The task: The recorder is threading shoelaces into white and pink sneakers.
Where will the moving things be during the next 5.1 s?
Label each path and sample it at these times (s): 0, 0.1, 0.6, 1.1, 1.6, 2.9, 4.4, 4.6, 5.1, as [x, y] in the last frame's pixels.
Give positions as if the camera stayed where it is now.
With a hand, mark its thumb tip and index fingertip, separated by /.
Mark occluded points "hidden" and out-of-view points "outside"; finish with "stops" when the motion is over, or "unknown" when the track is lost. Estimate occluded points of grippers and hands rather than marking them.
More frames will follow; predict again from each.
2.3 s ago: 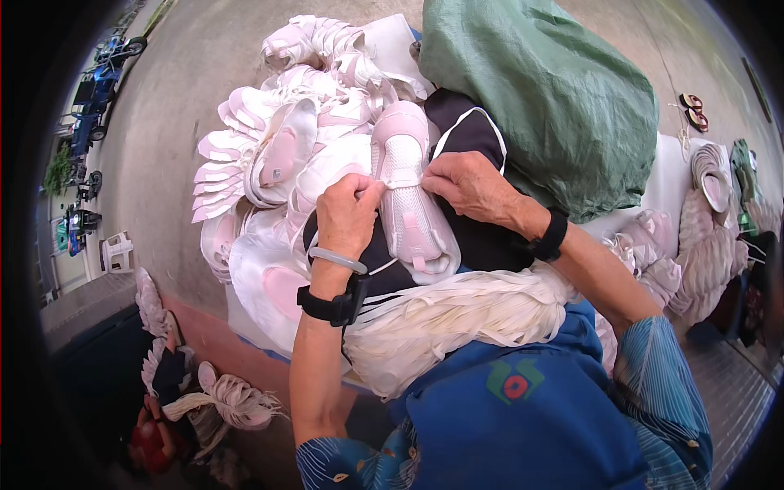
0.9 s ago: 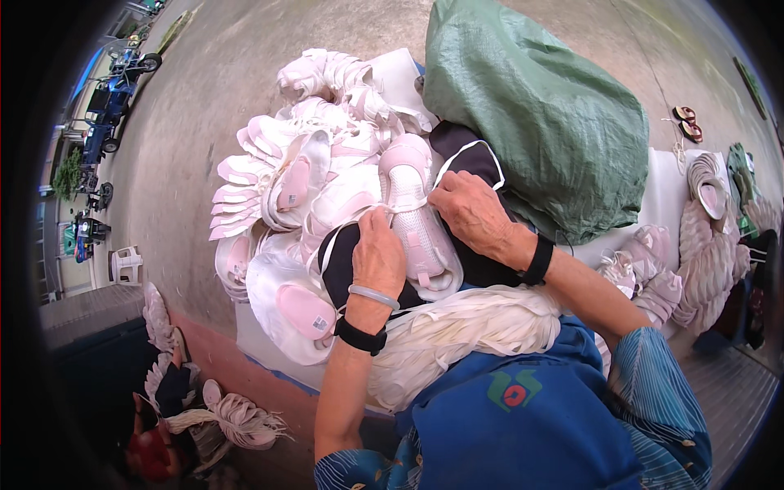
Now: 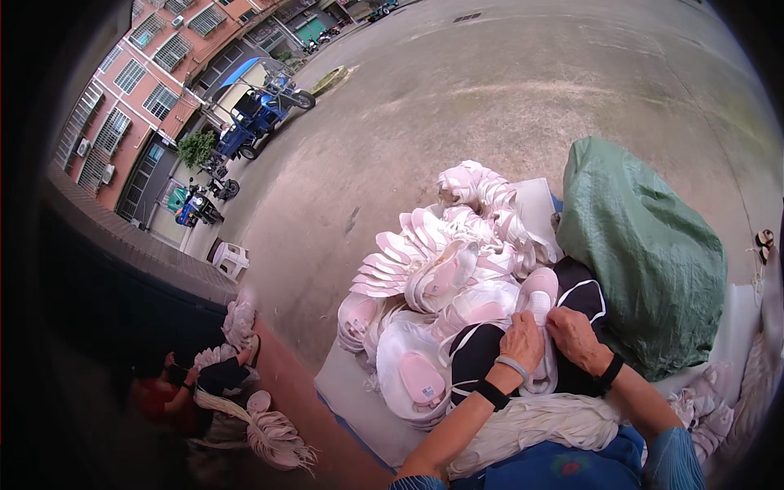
left hand: [540, 332]/[528, 320] [541, 328]/[528, 317] [542, 327]/[527, 316] [540, 327]/[529, 320] [542, 327]/[532, 324] [540, 326]/[536, 321] [530, 338]/[523, 318] [528, 334]/[524, 322] [518, 332]/[523, 320]
right hand: [551, 325]/[552, 323] [549, 326]/[551, 322] [545, 336]/[550, 321] [554, 340]/[548, 321] [554, 337]/[551, 317] [553, 337]/[553, 329] [528, 315]/[530, 316] [524, 326]/[530, 323] [530, 331]/[537, 329]

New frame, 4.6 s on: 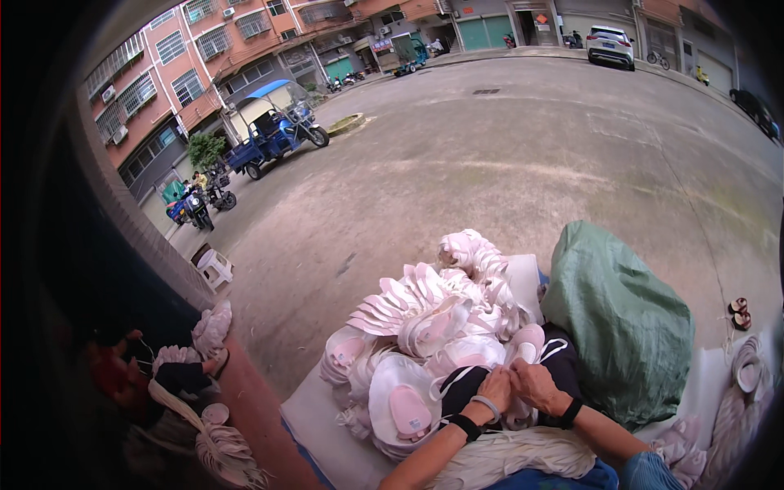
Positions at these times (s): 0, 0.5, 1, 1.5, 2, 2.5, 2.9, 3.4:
left hand: [510, 383]/[507, 373] [502, 380]/[506, 371] [505, 382]/[508, 369] [507, 383]/[509, 369] [504, 381]/[509, 371] [506, 384]/[512, 371] [499, 373]/[497, 358] [525, 352]/[513, 343]
right hand: [510, 372]/[516, 371] [513, 379]/[519, 379] [512, 378]/[520, 380] [513, 375]/[520, 377] [515, 378]/[521, 378] [514, 383]/[520, 384] [540, 366]/[546, 370] [517, 356]/[514, 371]

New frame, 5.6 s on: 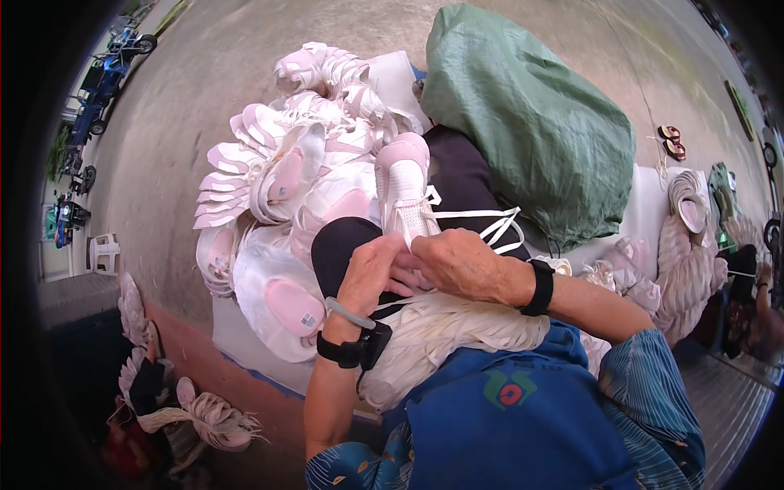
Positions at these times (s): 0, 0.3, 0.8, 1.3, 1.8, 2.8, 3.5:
white flat shoelace: [423, 218] [419, 221] [416, 222] [421, 237] [421, 244] [420, 238] [405, 234]
left hand: [401, 237]/[413, 251] [398, 241]/[406, 251] [402, 250]/[404, 257] [403, 250]/[408, 255] [416, 256]/[419, 258] [427, 255]/[428, 261] [391, 253]/[392, 261]
right hand: [424, 261]/[429, 254] [431, 230]/[438, 226] [434, 239]/[446, 241] [429, 311]/[440, 305] [445, 225]/[449, 221] [433, 200]/[428, 190] [436, 205]/[438, 196]

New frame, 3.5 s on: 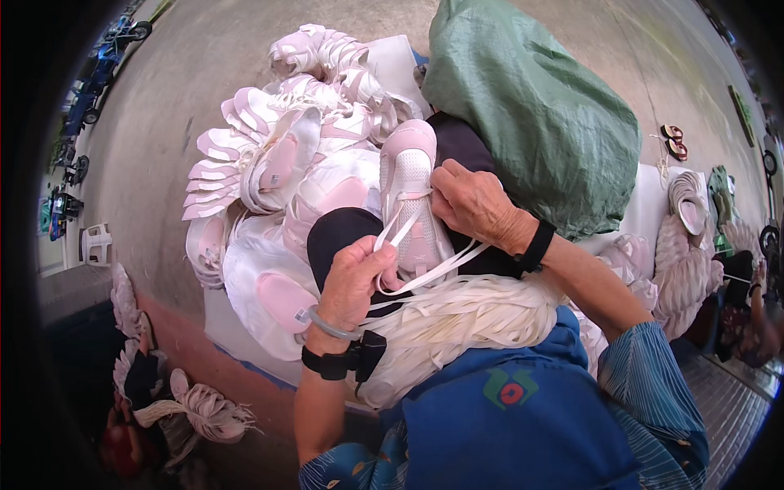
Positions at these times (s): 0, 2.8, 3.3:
white and pink sneaker: [413, 200] [393, 207] [401, 205]
white flat shoelace: [404, 230] [469, 209] [473, 235]
left hand: [390, 251]/[390, 259] [409, 198]/[434, 193] [396, 213]/[411, 210]

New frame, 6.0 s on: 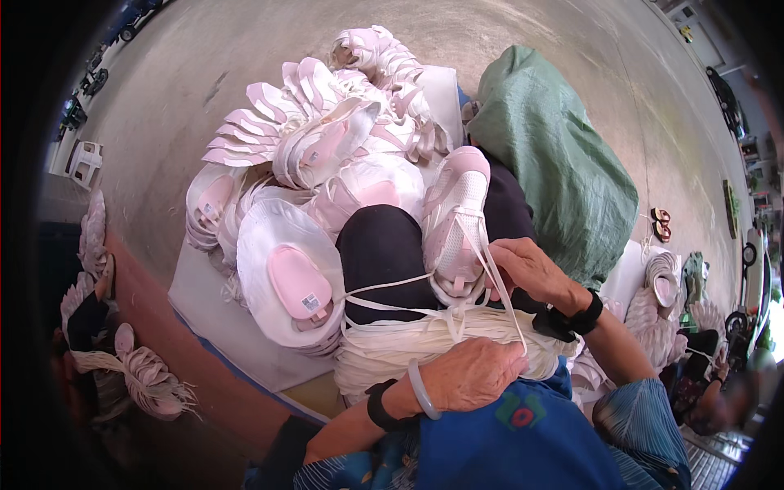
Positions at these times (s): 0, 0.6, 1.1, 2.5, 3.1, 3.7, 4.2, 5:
white flat shoelace: [488, 263] [494, 251] [485, 257] [464, 227] [461, 218] [469, 217] [470, 215] [460, 213]
left hand: [526, 364]/[513, 365] [536, 366]/[515, 377] [461, 271]/[475, 273] [414, 258]/[428, 277] [124, 331]/[119, 313] [372, 216]/[375, 207] [415, 213]/[403, 217] [424, 251]/[422, 253]
right hand: [492, 250]/[481, 262] [506, 255]/[487, 258] [493, 283]/[480, 291] [493, 238]/[482, 251] [537, 249]/[538, 261] [504, 295]/[509, 282] [525, 259]/[527, 258] [498, 246]/[499, 240]

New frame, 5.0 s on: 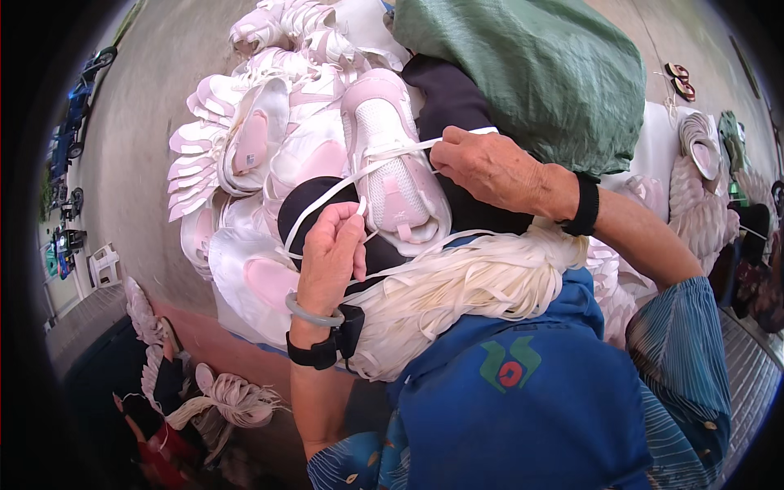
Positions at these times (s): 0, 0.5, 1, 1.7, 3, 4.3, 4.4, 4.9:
left hand: [358, 217]/[364, 215] [352, 194]/[351, 196] [349, 187]/[346, 187] [357, 171]/[357, 170] [379, 176]/[366, 169] [383, 183]/[367, 167] [387, 183]/[368, 164] [376, 177]/[362, 160]
right hand: [452, 172]/[451, 164] [430, 153]/[428, 148] [421, 155]/[422, 151] [423, 151]/[428, 146] [427, 176]/[429, 162] [422, 182]/[423, 175] [424, 194]/[423, 183] [391, 274]/[397, 266]

